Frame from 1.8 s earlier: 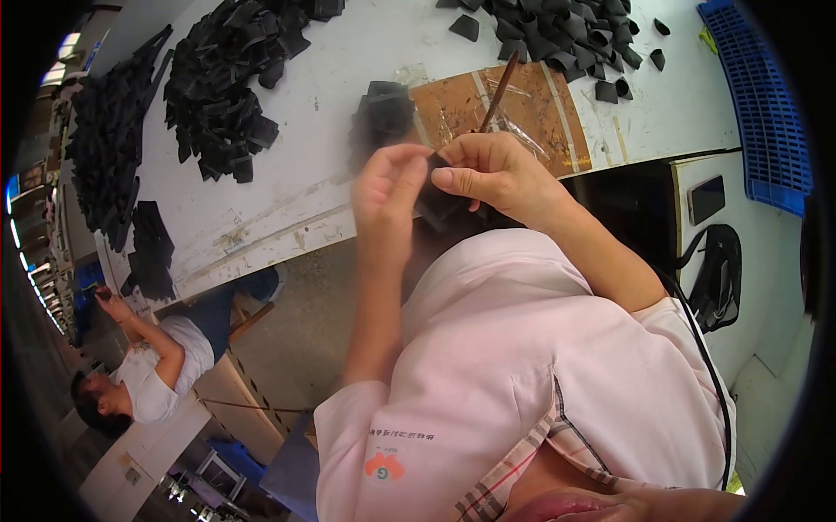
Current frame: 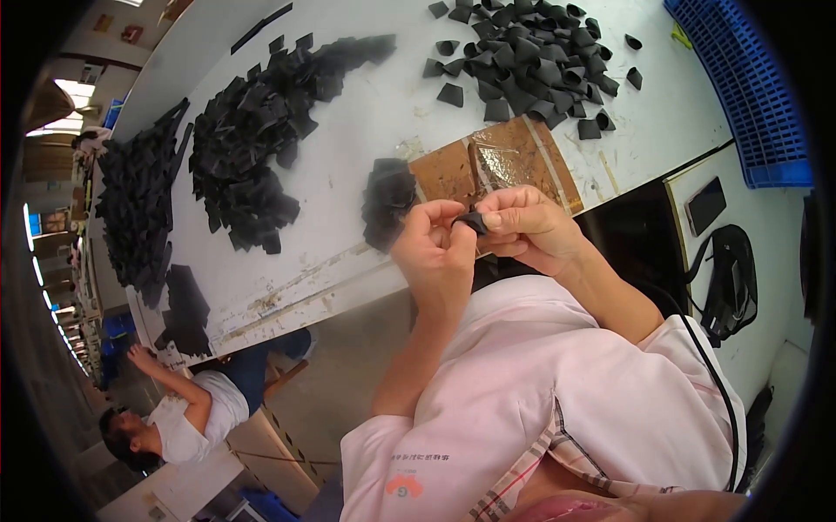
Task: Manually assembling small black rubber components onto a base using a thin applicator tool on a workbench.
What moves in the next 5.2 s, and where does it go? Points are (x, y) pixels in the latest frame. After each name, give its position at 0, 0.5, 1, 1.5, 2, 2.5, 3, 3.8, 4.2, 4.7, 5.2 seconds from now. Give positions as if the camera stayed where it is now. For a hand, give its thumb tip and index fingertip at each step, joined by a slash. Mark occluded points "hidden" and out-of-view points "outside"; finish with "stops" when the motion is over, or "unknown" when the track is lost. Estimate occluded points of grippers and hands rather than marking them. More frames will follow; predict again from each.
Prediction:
black rubber sleeve piece: (472, 223) (463, 166) (467, 171) (480, 172) (461, 171) (456, 172) (463, 161) hidden hidden hidden hidden
black rubber sleeve piece: hidden hidden hidden hidden hidden hidden hidden hidden (393, 229) (446, 220) (464, 211)
left hand: (461, 220)/(455, 205) (431, 170)/(441, 138) (440, 168)/(442, 148) (461, 165)/(457, 153) (431, 174)/(430, 162) (439, 168)/(436, 163) (462, 161)/(457, 154) (409, 236)/(396, 226) (398, 234)/(395, 229) (446, 227)/(441, 222) (456, 223)/(449, 206)
right hand: (492, 210)/(492, 219) (468, 131)/(482, 168) (468, 139)/(475, 165) (463, 200)/(477, 155) (481, 175)/(483, 162) (476, 170)/(476, 159) (474, 170)/(484, 161) (506, 152)/(498, 165) (473, 223)/(476, 225) (464, 225)/(464, 220) (480, 203)/(479, 208)

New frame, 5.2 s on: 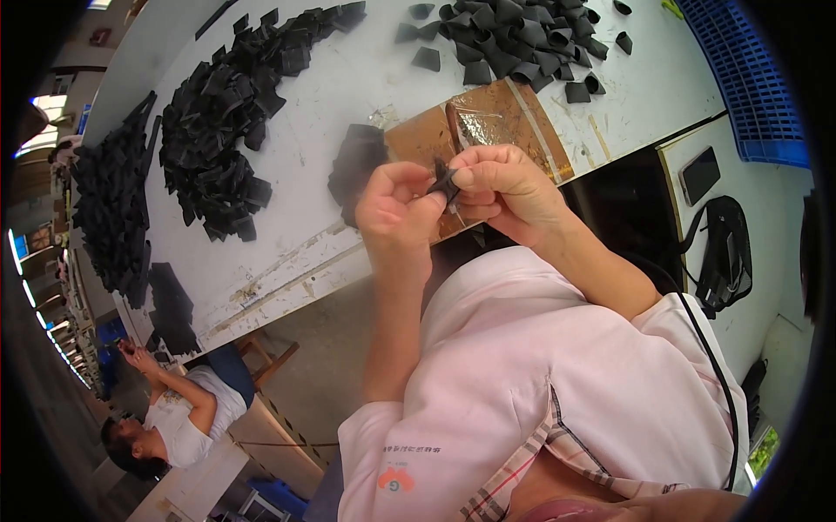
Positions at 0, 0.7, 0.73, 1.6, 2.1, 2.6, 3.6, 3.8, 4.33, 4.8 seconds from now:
black rubber sleeve piece: (443, 184) (448, 144) (450, 145) (445, 143) (455, 131) (417, 136) (462, 153) (471, 183) hidden hidden
black rubber sleeve piece: hidden hidden hidden hidden hidden hidden (364, 214) (364, 214) (364, 212) (420, 205)
left hand: (434, 198)/(425, 179) (419, 148)/(427, 109) (425, 151)/(431, 114) (414, 129)/(419, 118) (440, 124)/(433, 104) (373, 141)/(381, 136) (463, 177)/(452, 162) (462, 198)/(456, 191) (351, 223)/(335, 221) (427, 220)/(426, 196)
right hand: (460, 173)/(459, 179) (447, 102)/(457, 136) (450, 104)/(458, 139) (440, 103)/(453, 138) (461, 159)/(467, 113) (446, 145)/(447, 123) (489, 157)/(484, 179) (482, 179)/(482, 189) (502, 132)/(501, 136) (443, 195)/(437, 195)

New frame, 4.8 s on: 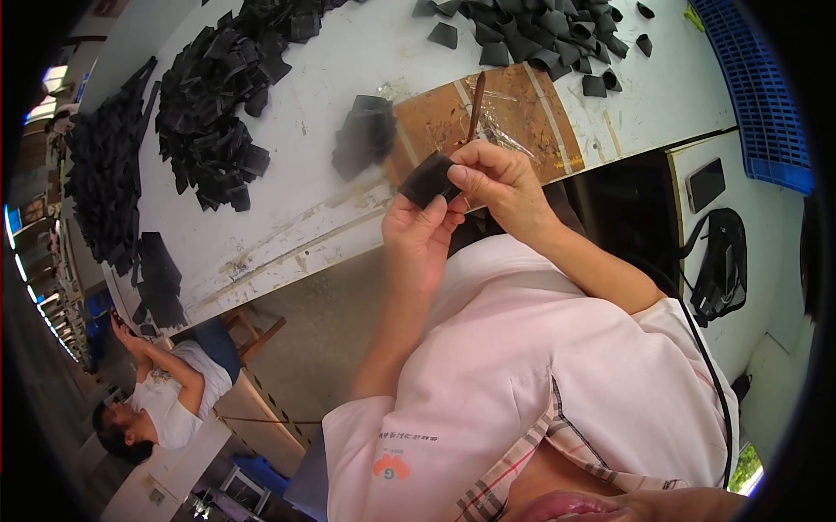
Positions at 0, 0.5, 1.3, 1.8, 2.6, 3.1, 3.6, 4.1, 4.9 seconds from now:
black rubber sleeve piece: (430, 180) (480, 213) (452, 159) (466, 163) (458, 115) (463, 106) (466, 111) (475, 110) (445, 110)
left hand: (435, 196)/(436, 172) (438, 188)/(460, 185) (461, 176)/(455, 174) (463, 170)/(460, 151) (412, 113)/(430, 84) (456, 109)/(449, 98) (442, 111)/(439, 84) (464, 100)/(452, 83) (397, 108)/(406, 102)
right hand: (455, 172)/(448, 172) (486, 177)/(478, 184) (467, 177)/(472, 163) (487, 153)/(483, 156) (468, 78)/(481, 112) (472, 70)/(479, 114) (463, 77)/(479, 112) (467, 141)/(476, 88) (472, 116)/(473, 98)

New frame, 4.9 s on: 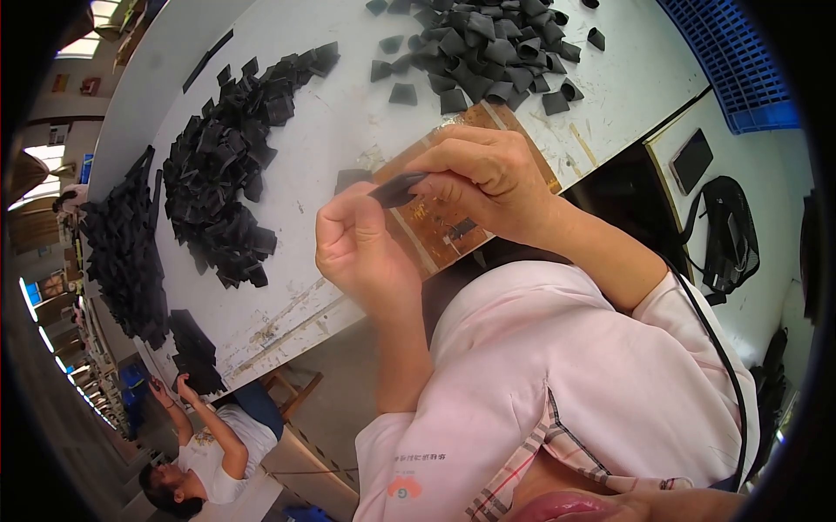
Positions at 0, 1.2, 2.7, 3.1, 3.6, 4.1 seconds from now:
black rubber sleeve piece: (397, 191) (411, 163) hidden hidden hidden hidden
left hand: (355, 204)/(362, 194) (371, 206)/(362, 175) (342, 272)/(343, 272) (367, 278)/(352, 269) (382, 281)/(369, 271) (372, 276)/(363, 266)
right hand: (421, 191)/(417, 175) (435, 174)/(446, 166) (515, 156)/(519, 155) (522, 159)/(524, 155) (526, 163)/(530, 164) (519, 158)/(521, 153)

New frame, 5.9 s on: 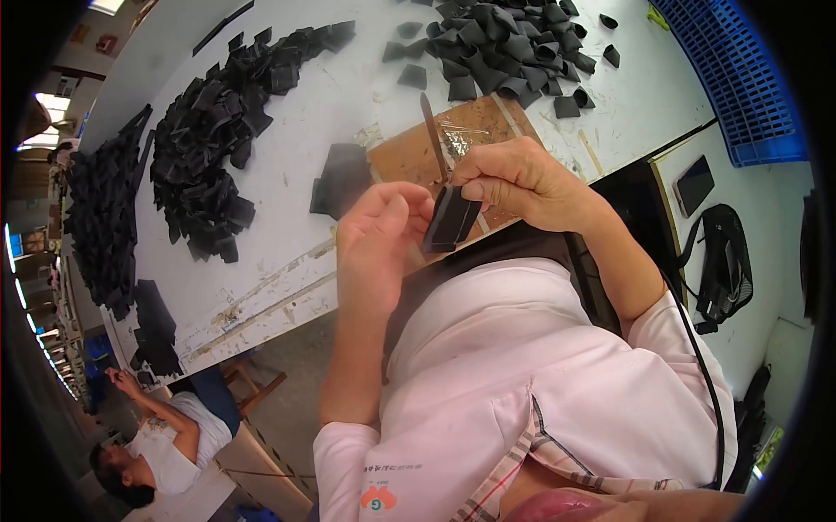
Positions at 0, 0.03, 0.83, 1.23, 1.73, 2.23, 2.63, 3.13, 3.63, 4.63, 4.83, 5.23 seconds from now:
black rubber sleeve piece: (451, 218) (453, 220) (445, 236) (424, 181) (431, 186) (411, 121) (424, 144) (430, 138) (393, 127) (415, 122) (415, 114) (427, 115)
left hand: (379, 195)/(402, 181) (392, 197)/(414, 187) (424, 225)/(427, 217) (436, 197)/(431, 195) (419, 201)/(415, 179) (369, 139)/(379, 99) (394, 136)/(393, 109) (409, 116)/(403, 105) (342, 133)/(348, 133) (408, 105)/(405, 102) (402, 106)/(402, 105) (432, 169)/(409, 135)
right hand: (466, 193)/(465, 191) (467, 193)/(464, 190) (449, 203)/(445, 196) (441, 203)/(447, 187) (450, 183)/(454, 186) (419, 88)/(437, 127) (426, 114)/(444, 146) (425, 179)/(445, 121) (430, 131)/(435, 116) (437, 129)/(442, 119) (433, 121)/(440, 117) (483, 134)/(472, 157)

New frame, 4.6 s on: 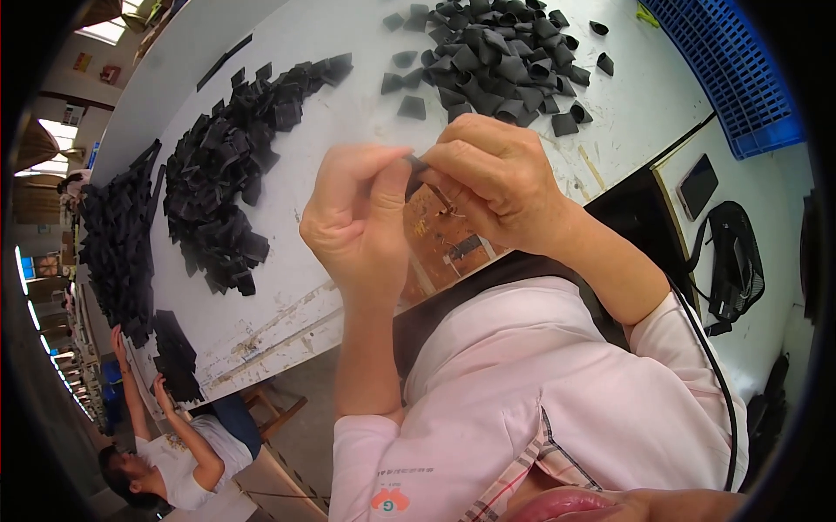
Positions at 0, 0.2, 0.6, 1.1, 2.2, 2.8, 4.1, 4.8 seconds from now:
left hand: (406, 154)/(402, 150) (400, 154)/(400, 152) (433, 211)/(410, 178) (435, 186)/(394, 156) (425, 171)/(419, 167) (332, 239)/(321, 238) (421, 265)/(417, 259) (427, 259)/(428, 253)
right hand: (436, 171)/(439, 162) (432, 164)/(438, 159) (480, 174)/(471, 196) (484, 117)/(451, 125) (453, 155)/(452, 158) (536, 117)/(519, 115) (434, 239)/(428, 251) (439, 241)/(441, 242)

